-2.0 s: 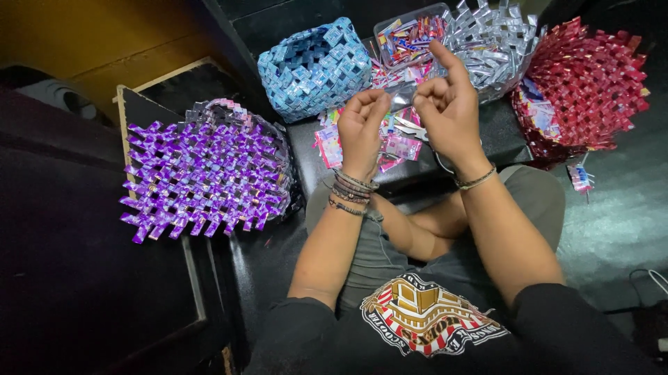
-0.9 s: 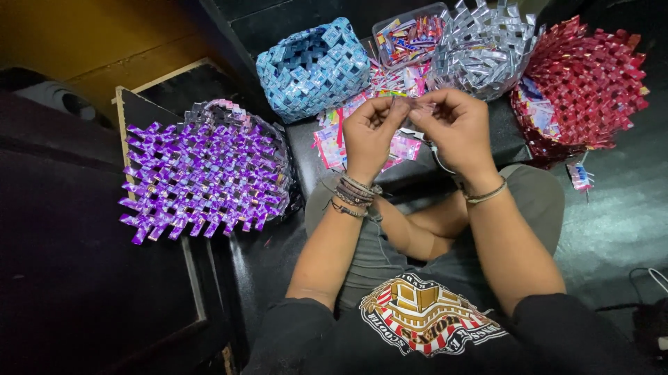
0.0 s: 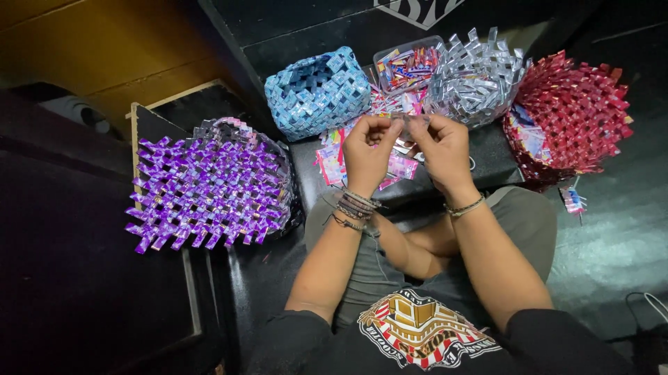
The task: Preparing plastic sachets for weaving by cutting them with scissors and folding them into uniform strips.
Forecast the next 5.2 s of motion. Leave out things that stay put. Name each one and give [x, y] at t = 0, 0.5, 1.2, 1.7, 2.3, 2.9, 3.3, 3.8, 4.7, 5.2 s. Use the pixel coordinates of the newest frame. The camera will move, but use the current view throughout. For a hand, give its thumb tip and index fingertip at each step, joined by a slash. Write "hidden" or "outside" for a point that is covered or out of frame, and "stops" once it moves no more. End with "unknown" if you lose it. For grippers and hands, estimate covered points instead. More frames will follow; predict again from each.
silver foil sachet piece: [405, 119] [407, 117] [405, 125] [407, 123] [416, 123] [415, 137] [413, 138] [414, 133] stops
left hand: [402, 126]/[391, 125] [403, 125]/[395, 120] [386, 123]/[390, 121] [401, 129]/[403, 121] [401, 131]/[407, 127] [403, 134]/[407, 126] [395, 135]/[402, 128] [409, 135]/[407, 118] [408, 133]/[408, 127] [411, 134]/[408, 131]
right hand: [411, 119]/[409, 129] [408, 117]/[411, 131] [430, 117]/[424, 127] [408, 130]/[410, 125] [420, 127]/[428, 105] [429, 134]/[425, 126] [432, 139]/[428, 133] [430, 138]/[424, 125] [426, 129]/[423, 128] [425, 128]/[424, 132]

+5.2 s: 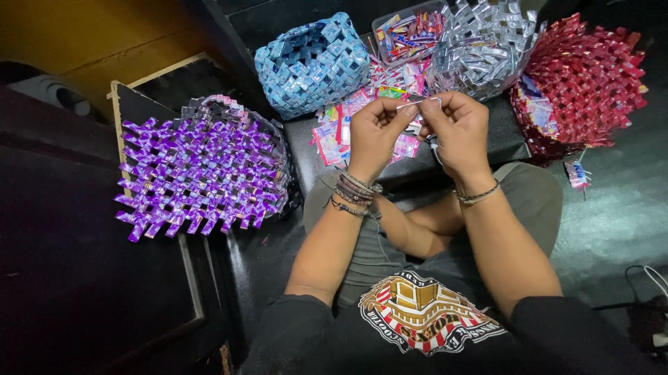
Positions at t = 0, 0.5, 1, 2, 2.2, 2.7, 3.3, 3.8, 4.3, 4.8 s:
left hand: [413, 110]/[410, 106] [409, 108]/[413, 114] [408, 109]/[408, 111] [398, 102]/[408, 108] [414, 105]/[413, 105] [400, 101]/[408, 120] [408, 105]/[411, 117] [397, 103]/[409, 115] [395, 100]/[403, 116] [413, 114]/[415, 108]
right hand: [428, 103]/[427, 107] [429, 101]/[425, 106] [438, 97]/[428, 103] [436, 94]/[424, 104] [434, 97]/[423, 106] [423, 99]/[422, 106] [429, 98]/[424, 109] [437, 96]/[424, 112] [430, 113]/[429, 89] [443, 101]/[452, 90]

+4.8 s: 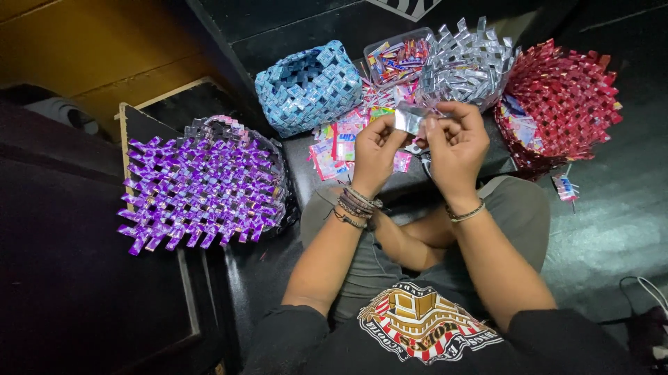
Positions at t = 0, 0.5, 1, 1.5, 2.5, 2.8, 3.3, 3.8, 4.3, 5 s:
silver foil sachet piece: [410, 120] [409, 122] [405, 135] [418, 144] [445, 154] [450, 157] [455, 173] [454, 191] [446, 185] [446, 127]
left hand: [403, 130]/[405, 125] [402, 130]/[408, 133] [413, 130]/[406, 125] [420, 134]/[404, 123] [437, 166]/[427, 138] [447, 160]/[448, 138] [460, 171]/[470, 160] [448, 198]/[443, 187] [430, 187]/[419, 175] [436, 142]/[433, 134]
right hand: [430, 118]/[438, 107] [412, 131]/[418, 121] [416, 129]/[418, 146] [406, 156]/[430, 142] [458, 152]/[467, 134] [472, 153]/[469, 145] [474, 165]/[473, 161] [467, 205]/[477, 188] [473, 192]/[469, 189] [460, 142]/[462, 129]

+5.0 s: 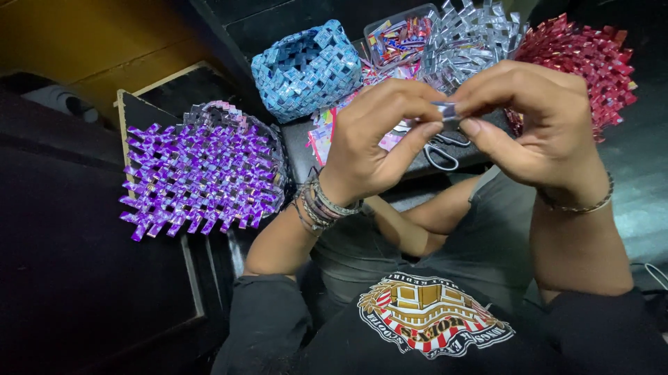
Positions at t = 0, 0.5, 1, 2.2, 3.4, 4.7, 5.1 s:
silver foil sachet piece: [447, 110] [436, 113] [434, 84] [430, 89] [425, 105] [444, 117] [445, 114]
left hand: [437, 126]/[433, 118] [422, 123]/[421, 119] [425, 92]/[427, 82] [416, 97]/[414, 90] [415, 106]/[416, 99] [433, 117]/[431, 130] [442, 124]/[435, 133]
right hand: [462, 126]/[465, 111] [448, 117]/[453, 118] [454, 93]/[459, 74] [446, 90]/[446, 84] [439, 104]/[439, 95] [472, 126]/[455, 115] [475, 124]/[460, 112]

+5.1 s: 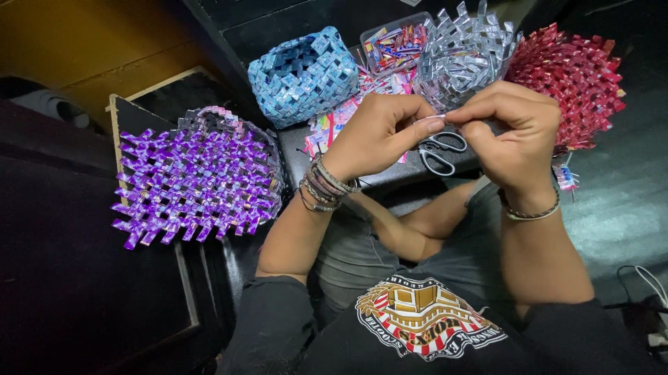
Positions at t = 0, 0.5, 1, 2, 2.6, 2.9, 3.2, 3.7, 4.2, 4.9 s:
silver foil sachet piece: [439, 118] [449, 113] [457, 106] [451, 78] [441, 91] [441, 88] [436, 90] [441, 96] [440, 93] [442, 89]
left hand: [436, 127]/[429, 136] [441, 108]/[445, 135] [450, 114]/[448, 135] [402, 73]/[424, 85] [427, 91]/[431, 101] [423, 90]/[428, 92] [425, 94]/[427, 101] [423, 94]/[429, 107] [411, 90]/[423, 105] [433, 100]/[438, 99]
right hand: [468, 127]/[453, 116] [475, 118]/[460, 113] [480, 113]/[468, 108] [481, 69]/[479, 79] [459, 81]/[457, 102] [462, 74]/[451, 90] [438, 92]/[443, 95] [459, 84]/[450, 105] [475, 82]/[449, 96] [461, 98]/[464, 90]

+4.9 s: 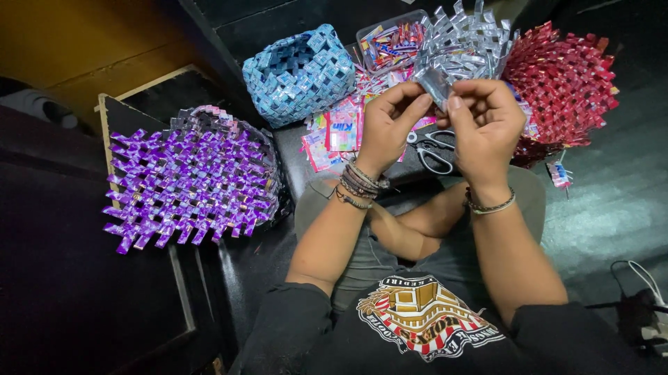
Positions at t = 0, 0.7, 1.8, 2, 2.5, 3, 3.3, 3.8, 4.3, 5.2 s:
silver foil sachet piece: [435, 86] [420, 87] [440, 102] [443, 107] [435, 119] [454, 113] [455, 119] [466, 135] [471, 148] [479, 136]
left hand: [427, 98]/[431, 97] [415, 96]/[419, 100] [434, 113]/[440, 87] [429, 114]/[439, 88] [437, 113]/[429, 115] [435, 107]/[422, 115] [445, 103]/[432, 118] [452, 144]/[435, 131] [451, 143]/[430, 150] [455, 150]/[467, 134]
right hand: [455, 96]/[457, 87] [428, 107]/[422, 97] [449, 112]/[452, 116] [455, 121]/[456, 119] [433, 113]/[461, 98] [473, 114]/[493, 108] [454, 143]/[486, 108] [486, 130]/[504, 130] [483, 151]/[510, 144] [489, 134]/[506, 130]

